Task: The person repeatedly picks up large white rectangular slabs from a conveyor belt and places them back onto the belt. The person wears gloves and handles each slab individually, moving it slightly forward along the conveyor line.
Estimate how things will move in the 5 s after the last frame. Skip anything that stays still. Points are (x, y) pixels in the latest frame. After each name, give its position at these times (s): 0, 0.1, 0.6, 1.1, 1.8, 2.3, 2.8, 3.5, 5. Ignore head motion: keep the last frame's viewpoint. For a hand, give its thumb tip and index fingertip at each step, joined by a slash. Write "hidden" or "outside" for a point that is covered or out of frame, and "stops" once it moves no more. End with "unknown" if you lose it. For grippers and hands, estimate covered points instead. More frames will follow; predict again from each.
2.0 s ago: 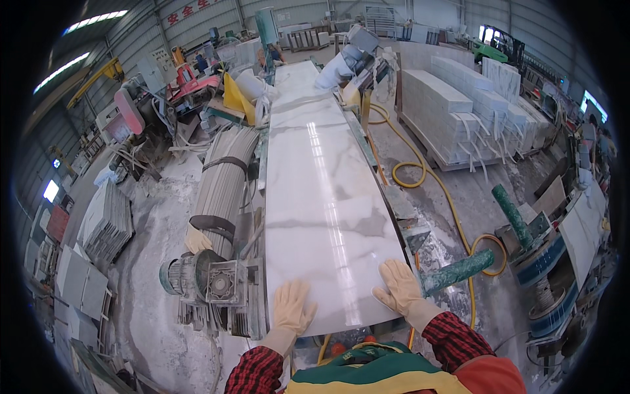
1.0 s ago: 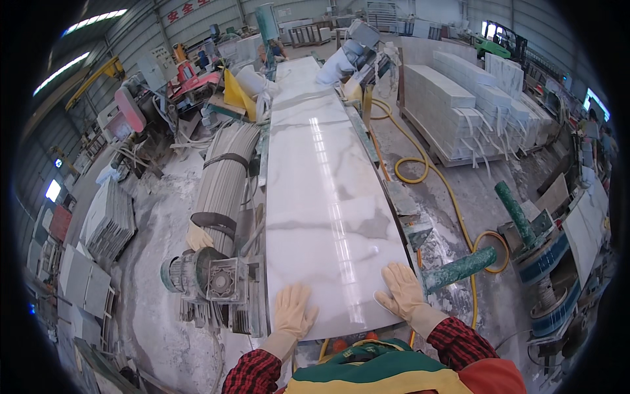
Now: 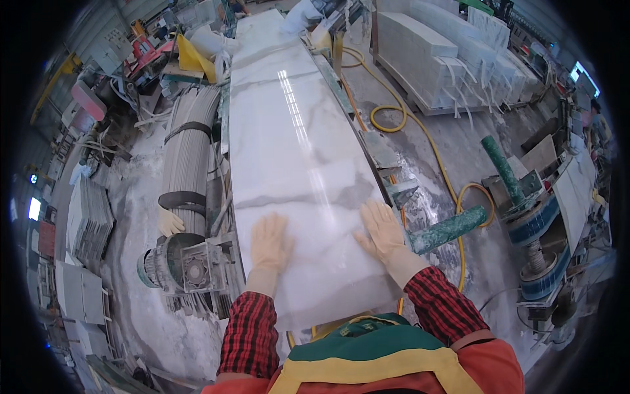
white marble slab with broad gray veins: (320, 259) (319, 257) (323, 266) (316, 276) (331, 278) (348, 295) (467, 282) (525, 286) (560, 234)
left hand: (291, 240)/(284, 217) (291, 241)/(283, 218) (289, 242)/(281, 218) (307, 272)/(304, 250) (291, 235)/(283, 208) (269, 242)/(252, 234) (358, 232)/(349, 228) (492, 236)/(476, 233) (517, 215)/(511, 223)
right hand: (358, 235)/(365, 206) (356, 230)/(363, 201) (373, 260)/(381, 234) (357, 326)/(363, 307) (352, 333)/(347, 329) (352, 328)/(348, 322) (457, 323)/(462, 313) (526, 312)/(521, 311) (532, 304)/(526, 300)

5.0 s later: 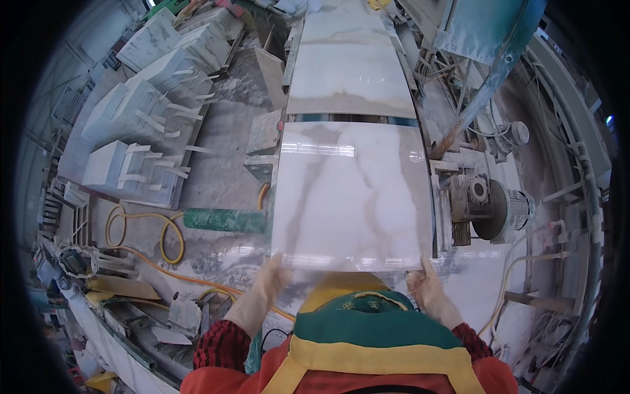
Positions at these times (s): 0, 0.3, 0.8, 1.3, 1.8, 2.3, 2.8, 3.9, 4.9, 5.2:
white marble slab with broad gray veins: (351, 194) (350, 192) (349, 180) (349, 172) (350, 169) (340, 163) (336, 171) (321, 187) stops
left hand: (280, 252)/(289, 257) (294, 257)/(307, 266) (296, 246)/(309, 255) (297, 238)/(307, 251) (297, 237)/(309, 252) (291, 247)/(301, 258) (260, 332)/(271, 328) outside outside outside
right hand: (424, 257)/(412, 262) (402, 257)/(390, 265) (402, 244)/(388, 257) (403, 237)/(391, 249) (404, 236)/(393, 248) (386, 229)/(384, 241) (300, 221)/(293, 210) (352, 252)/(345, 244) outside/(199, 393) outside

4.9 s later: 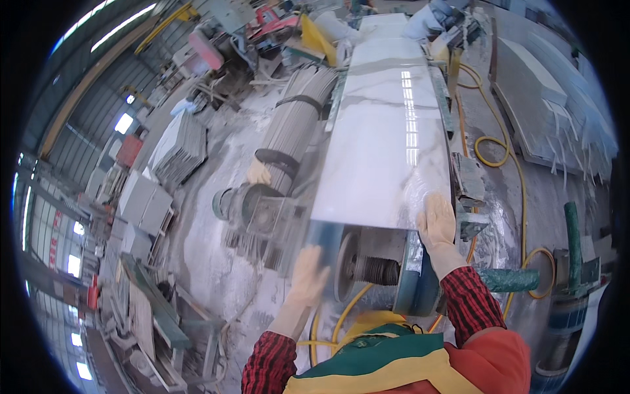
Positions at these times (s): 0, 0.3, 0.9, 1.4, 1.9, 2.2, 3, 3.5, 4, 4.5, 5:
white marble slab with a thin vein: (380, 164) (389, 162) (388, 167) (389, 168) (387, 171) (385, 172) (385, 175) (386, 179) (388, 180) stops
left hand: (327, 270)/(318, 248) (349, 224)/(342, 200) (355, 207)/(351, 188) (357, 209)/(352, 189) (355, 212)/(352, 193) (354, 212)/(351, 194) (354, 216)/(351, 199) (352, 218)/(350, 199) (350, 221)/(348, 202) unknown
right hand: (422, 215)/(429, 196) (426, 220)/(433, 202) (428, 221)/(431, 208) (424, 214)/(436, 193) (423, 216)/(435, 195) (423, 217)/(434, 196) (425, 221)/(434, 201) (426, 221)/(433, 204) (425, 223)/(432, 206) (425, 225)/(432, 209) (425, 228)/(432, 213)

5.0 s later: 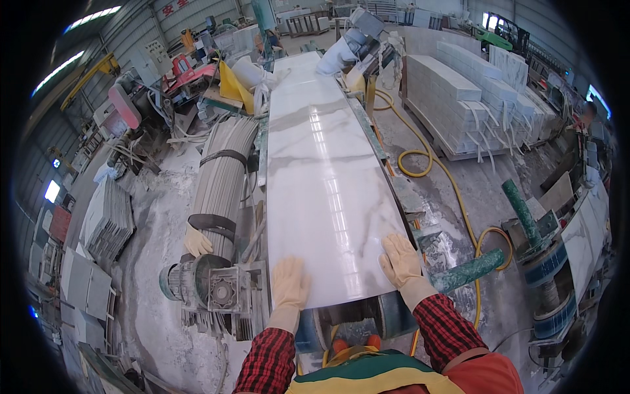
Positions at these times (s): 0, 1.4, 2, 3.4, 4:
white marble slab with a thin vein: (335, 228) (336, 235) (337, 239) (338, 247) (335, 247)
left hand: (308, 277)/(300, 260) (308, 285)/(301, 269) (310, 289)/(302, 271) (312, 291)/(306, 271) (315, 284)/(312, 265)
right hand: (383, 257)/(385, 241) (386, 265)/(388, 249) (387, 269)/(389, 252) (385, 269)/(387, 251) (377, 240)/(378, 224)

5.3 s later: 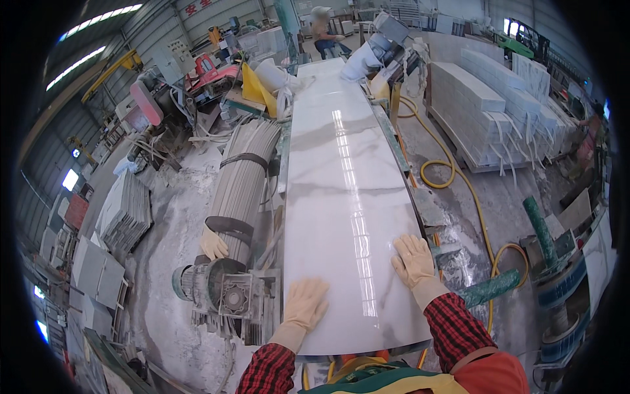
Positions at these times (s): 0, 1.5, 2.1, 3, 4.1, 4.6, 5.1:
white marble slab with a thin vein: (354, 266) (355, 274) (355, 278) (358, 292) (353, 291) (362, 297) (372, 303)
left hand: (326, 304)/(325, 285) (326, 312)/(326, 294) (327, 316)/(326, 298) (325, 315)/(326, 300) (325, 321)/(326, 303) (327, 239)/(321, 224) (322, 247)/(300, 244)
right hand: (396, 259)/(398, 243) (397, 267)/(400, 251) (398, 271)/(400, 254) (419, 353)/(423, 339) (381, 360)/(383, 366) (390, 361)/(383, 359) (395, 359)/(385, 356)

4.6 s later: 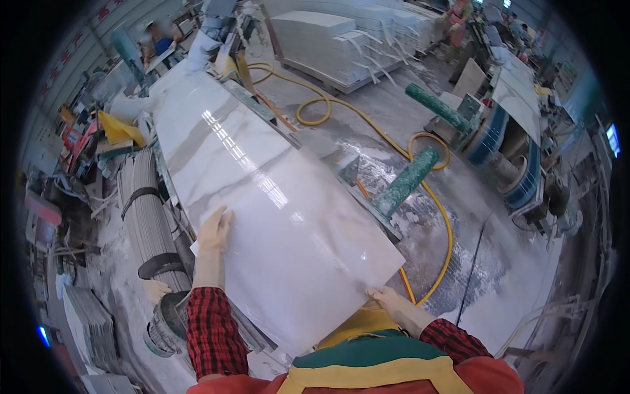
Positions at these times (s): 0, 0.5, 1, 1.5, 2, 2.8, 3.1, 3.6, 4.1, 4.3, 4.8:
white marble slab with a thin vein: (298, 248) (306, 246) (429, 195) (484, 199) (496, 180) (503, 157) (504, 151) stops
left hand: (235, 218)/(223, 209) (225, 223)/(209, 234) (322, 193)/(316, 203) (434, 174)/(420, 183) (461, 146)/(448, 152) (466, 145)/(462, 155) (466, 139)/(464, 149) (479, 146)/(477, 158) stops
right hand: (366, 288)/(361, 290) (369, 283)/(360, 286) (484, 225)/(478, 223) (519, 208)/(517, 209) (524, 198)/(524, 203) (522, 215)/(518, 218) (523, 208)/(519, 212) (513, 197)/(502, 199) (514, 196)/(501, 198) (515, 191)/(507, 192) (517, 192)/(507, 195)

